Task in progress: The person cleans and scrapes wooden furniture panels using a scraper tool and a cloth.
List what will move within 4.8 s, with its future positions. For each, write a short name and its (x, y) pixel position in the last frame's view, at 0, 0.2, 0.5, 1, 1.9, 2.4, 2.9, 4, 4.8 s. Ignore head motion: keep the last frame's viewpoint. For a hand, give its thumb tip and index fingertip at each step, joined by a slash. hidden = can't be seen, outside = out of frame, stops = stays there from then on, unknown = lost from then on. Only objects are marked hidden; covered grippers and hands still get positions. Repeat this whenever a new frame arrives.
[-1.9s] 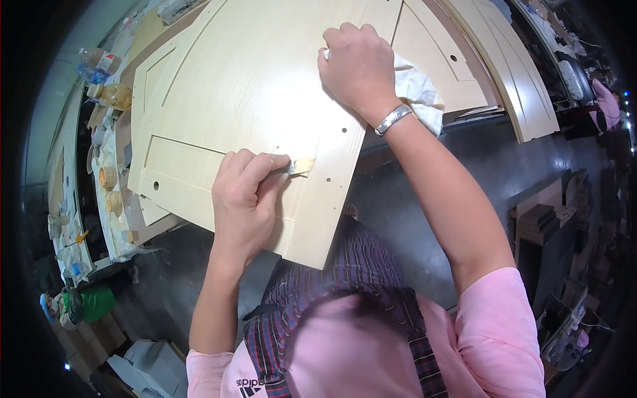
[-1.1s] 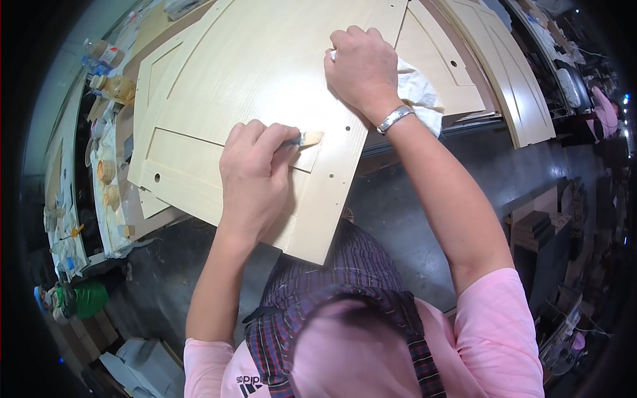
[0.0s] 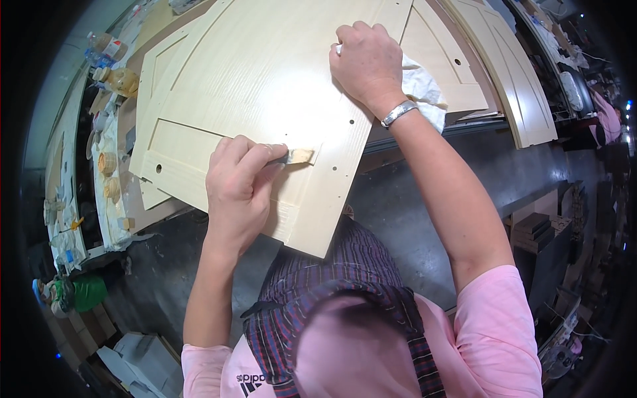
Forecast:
small flat brush-like scraper: (290, 156) (290, 154) (274, 128) (232, 112) (244, 114) (242, 111) (243, 111) (254, 122) (308, 146)
stained white cloth: (420, 90) (421, 90) (420, 90) (367, 131) (370, 145) (371, 127) (326, 187) (368, 63) (421, 76)
left hand: (269, 166)/(277, 149) (275, 162)/(283, 150) (261, 138)/(266, 123) (232, 120)/(233, 108) (242, 121)/(243, 108) (241, 121)/(243, 109) (241, 117)/(241, 107) (253, 132)/(253, 120) (295, 156)/(296, 141)
right hand: (338, 48)/(343, 45) (338, 48)/(344, 44) (337, 49)/(343, 47) (296, 162)/(296, 132) (336, 154)/(339, 154) (355, 127)/(353, 110) (317, 220)/(307, 217) (362, 53)/(359, 52) (360, 51)/(363, 38)

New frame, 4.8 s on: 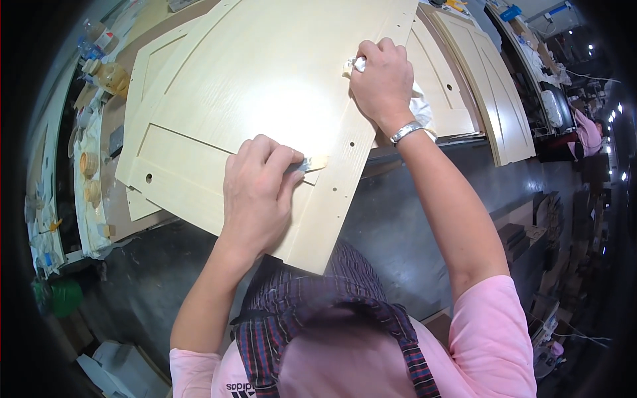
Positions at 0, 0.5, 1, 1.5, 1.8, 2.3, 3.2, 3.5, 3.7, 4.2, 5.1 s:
small flat brush-like scraper: (306, 165) (305, 162) (307, 156) (297, 177) (289, 175) (253, 141) (239, 128) (240, 129) (239, 129) (243, 126) (238, 124)
stained white cloth: (414, 99) (416, 106) (416, 107) (417, 108) (416, 108) (417, 107) (378, 149) (358, 153) (355, 159) (411, 95) (369, 131)
left hand: (292, 174)/(294, 159) (287, 172)/(290, 159) (288, 164)/(293, 152) (278, 184)/(282, 171) (271, 185)/(276, 170) (245, 152)/(247, 140) (235, 140)/(237, 129) (237, 138)/(239, 127) stops
right hand: (357, 70)/(361, 58) (354, 68)/(359, 56) (354, 67)/(359, 56) (352, 67)/(358, 56) (350, 66)/(358, 55) (352, 65)/(358, 55) (323, 156)/(334, 156) (321, 158)/(337, 157) (319, 164)/(335, 160) (402, 95)/(409, 90) (308, 132)/(314, 127)

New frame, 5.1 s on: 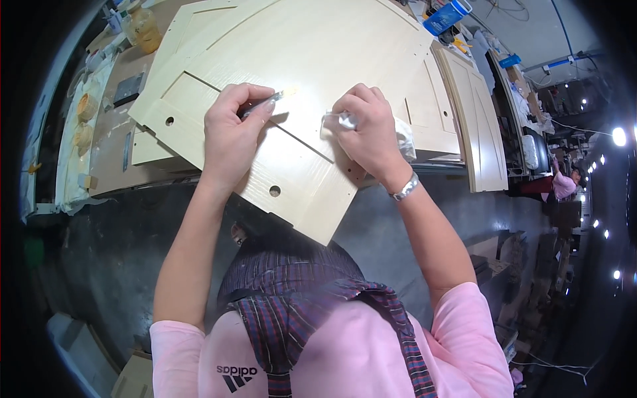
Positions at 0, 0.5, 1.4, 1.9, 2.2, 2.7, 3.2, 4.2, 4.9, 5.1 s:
small flat brush-like scraper: (275, 97) (272, 96) (86, 130) (82, 139) stops
stained white cloth: (383, 130) (360, 157) (295, 174) (118, 131) (81, 185) (82, 220) (116, 140) (283, 135) (255, 182) (251, 184)
cream grooved wooden door panel: (299, 72) (299, 72) (299, 72) (299, 72) (299, 72) (299, 72) (299, 72) (320, 68) (316, 63) (313, 61)
left hand: (269, 106)/(274, 97) (274, 103)/(278, 94) (88, 131)/(85, 127) (111, 147)/(109, 136) (95, 200)/(99, 206) (85, 217)/(75, 211) (116, 159)/(117, 127) (282, 84)/(307, 79) (264, 226)/(296, 196) (268, 211)/(292, 198)
right hand: (330, 121)/(339, 117) (321, 176)/(313, 171) (284, 168)/(289, 159) (98, 96)/(119, 103) (67, 181)/(67, 173) (68, 197)/(70, 204) (264, 35)/(264, 48) (350, 199)/(362, 183) (374, 175)/(383, 153) (408, 143)/(408, 120)

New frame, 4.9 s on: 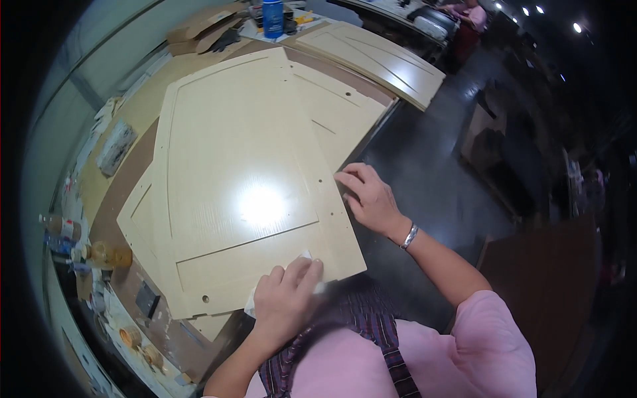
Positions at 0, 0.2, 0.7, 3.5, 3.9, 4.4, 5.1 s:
stained white cloth: (289, 279) (288, 282) (324, 319) (265, 298) (294, 311) (213, 160) (367, 126)
cream grooved wooden door panel: (239, 164) (238, 159) (247, 153) (256, 152) (276, 167) (301, 147) (318, 113)
left hand: (321, 295)/(319, 262) (314, 284)/(318, 264) (298, 313)/(279, 304) (211, 263)/(228, 256) (267, 299)/(288, 289) (189, 151)/(180, 137) (335, 134)/(355, 125)
right hand: (351, 194)/(341, 176) (349, 148)/(332, 136) (313, 109)/(294, 107) (397, 141)/(392, 137) (379, 171)/(367, 164) (369, 179)/(358, 170) (361, 183)/(359, 176)

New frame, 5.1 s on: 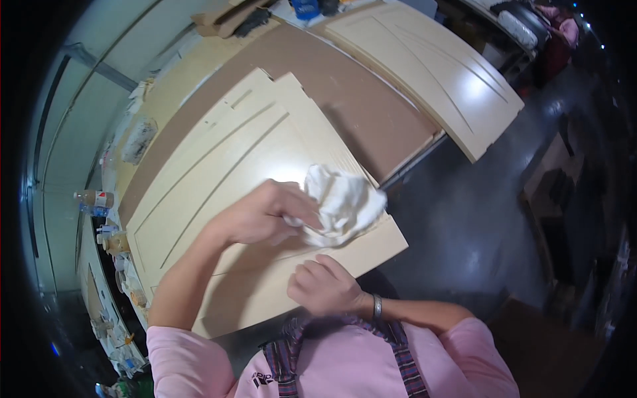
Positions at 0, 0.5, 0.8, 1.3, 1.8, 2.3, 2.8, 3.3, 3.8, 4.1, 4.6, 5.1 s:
stained white cloth: (336, 206) (338, 176) (310, 162) (203, 209) (203, 211) (206, 211) (205, 211) (204, 211) (205, 210) (204, 211) (204, 210) (202, 252)
cream grooved wooden door panel: (254, 199) (278, 208) (275, 213) (267, 218) (262, 219) (264, 215) stops
left hand: (284, 217)/(314, 206) (273, 186)/(292, 158) (260, 184)/(269, 160) (182, 239)/(176, 224) (188, 245)/(181, 231) (186, 247)/(180, 233) (185, 248)/(179, 233) (184, 248)/(178, 234) (185, 247)/(180, 233) (185, 247)/(179, 232) (187, 244)/(181, 230) (191, 247)/(176, 223)
right hand: (302, 283)/(300, 277) (297, 285)/(296, 283) (296, 289)/(296, 283) (300, 285)/(295, 282) (354, 276)/(342, 261) (379, 237)/(381, 211) (375, 235)/(370, 223) (372, 233)/(368, 226) (375, 233)/(370, 222) (382, 231)/(370, 224) (390, 239)/(371, 221) (392, 236)/(372, 220)

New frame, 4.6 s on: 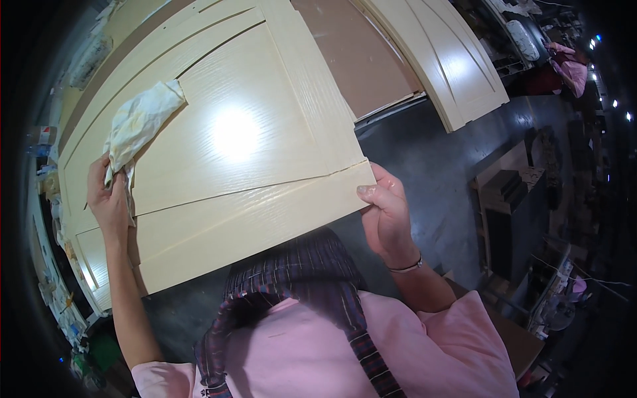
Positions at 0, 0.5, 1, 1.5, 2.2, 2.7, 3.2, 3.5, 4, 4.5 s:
stained white cloth: (139, 123) (124, 176) (124, 176) (124, 176) (124, 176) (124, 176) (127, 151) (151, 246) (140, 288) (77, 293)
cream grooved wooden door panel: (211, 131) (212, 133) (202, 144) (202, 169) (201, 171) (203, 169) (203, 173) (195, 162) (185, 166) (159, 182)
left hand: (117, 172)/(113, 153) (119, 174)/(105, 142) (175, 253)/(177, 226) (184, 274)/(184, 256) (266, 273)/(251, 217) (251, 224)/(260, 189) (115, 175)/(116, 148) (155, 276)/(140, 239) (158, 307)/(136, 283) (98, 321)/(75, 288)
right hand: (362, 189)/(340, 164) (364, 186)/(342, 162) (362, 189)/(341, 167) (353, 201)/(338, 198) (353, 205)/(341, 201) (345, 216)/(340, 195) (352, 215)/(342, 195) (365, 199)/(356, 173) (401, 210)/(385, 157) (455, 205)/(400, 144)

